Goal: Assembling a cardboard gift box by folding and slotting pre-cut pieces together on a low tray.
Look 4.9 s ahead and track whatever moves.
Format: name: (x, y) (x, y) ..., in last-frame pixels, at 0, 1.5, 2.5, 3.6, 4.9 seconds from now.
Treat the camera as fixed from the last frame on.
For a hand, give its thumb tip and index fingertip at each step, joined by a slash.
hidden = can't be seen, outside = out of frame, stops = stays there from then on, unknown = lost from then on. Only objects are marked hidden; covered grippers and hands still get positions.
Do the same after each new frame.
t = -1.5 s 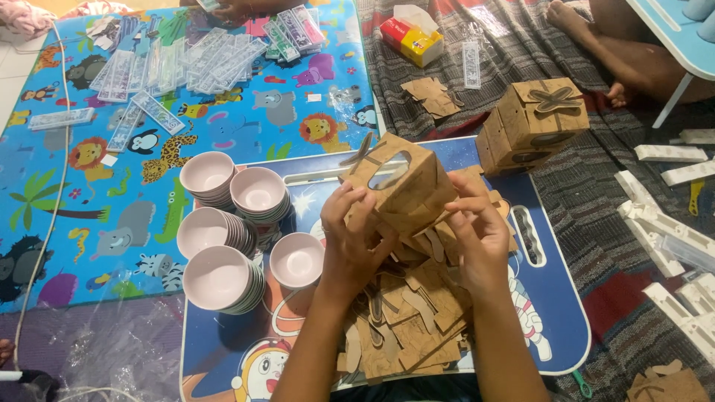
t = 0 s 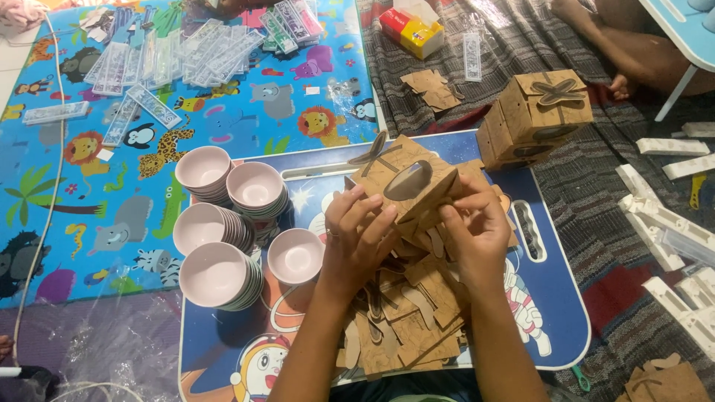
brown cardboard gift box with window: (403, 183) (404, 180) (425, 176) (414, 185) (397, 196)
left hand: (397, 219)/(395, 208) (391, 222)/(393, 213) (407, 225)/(401, 202) (350, 226)/(366, 171) (350, 217)/(363, 173)
right hand: (441, 207)/(453, 210) (445, 205)/(456, 188) (474, 191)/(425, 177) (395, 245)/(447, 189) (439, 224)/(434, 192)

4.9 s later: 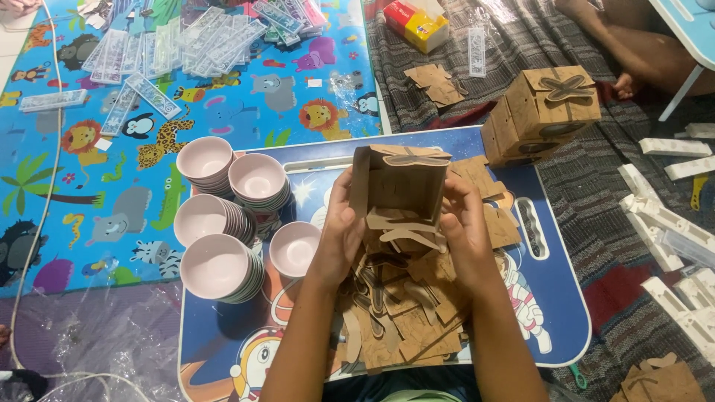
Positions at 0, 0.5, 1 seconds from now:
left hand: (355, 212)/(367, 168) (341, 200)/(364, 165) (356, 202)/(377, 179)
right hand: (444, 221)/(439, 188) (455, 216)/(443, 186) (480, 199)/(452, 184)

